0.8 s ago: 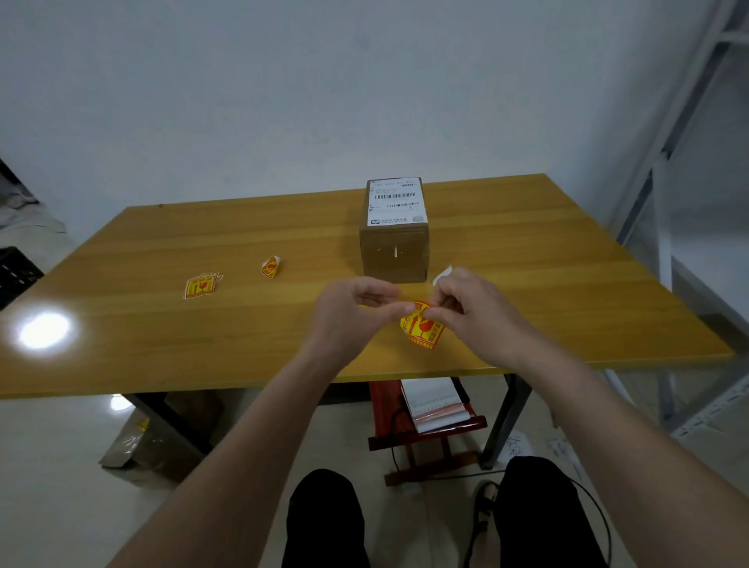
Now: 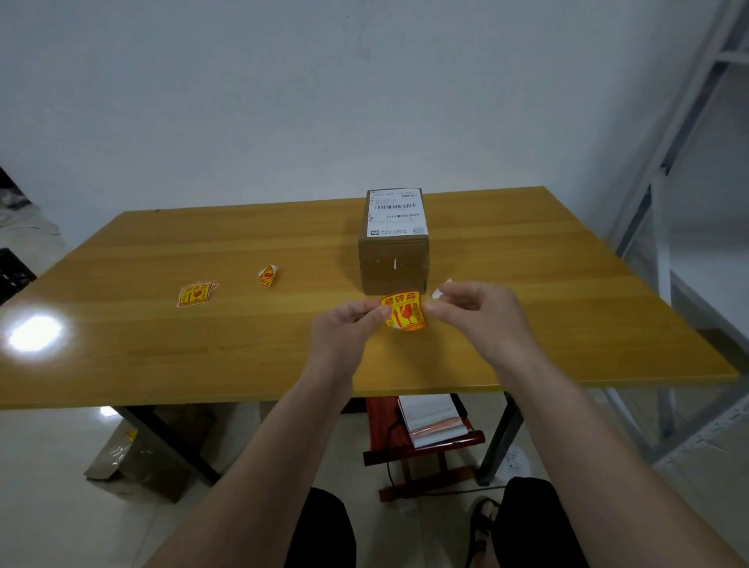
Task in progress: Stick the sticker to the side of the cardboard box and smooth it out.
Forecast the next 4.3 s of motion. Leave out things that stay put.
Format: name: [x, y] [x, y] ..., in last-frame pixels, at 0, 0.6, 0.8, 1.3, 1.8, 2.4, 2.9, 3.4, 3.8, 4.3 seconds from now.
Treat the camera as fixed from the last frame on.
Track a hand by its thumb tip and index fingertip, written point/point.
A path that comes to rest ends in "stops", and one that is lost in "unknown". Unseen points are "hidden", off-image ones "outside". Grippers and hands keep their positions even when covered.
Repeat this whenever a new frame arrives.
yellow and red fragile sticker: [403, 310] [407, 281] [399, 270] [392, 262] stops
white sticker backing paper: [440, 290] [447, 287] [449, 286] [455, 283] stops
left hand: [391, 307]/[389, 307] [373, 290]/[338, 252] [375, 272]/[366, 226] [374, 262]/[374, 230] [383, 254]/[376, 228] stops
right hand: [424, 302]/[438, 286] [412, 275]/[419, 276] [403, 265]/[409, 266] [397, 258]/[399, 259] [397, 255]/[401, 256] [397, 252]/[397, 257] [413, 252]/[396, 261] [424, 255]/[434, 252] [387, 244]/[412, 218] [409, 245]/[410, 221]

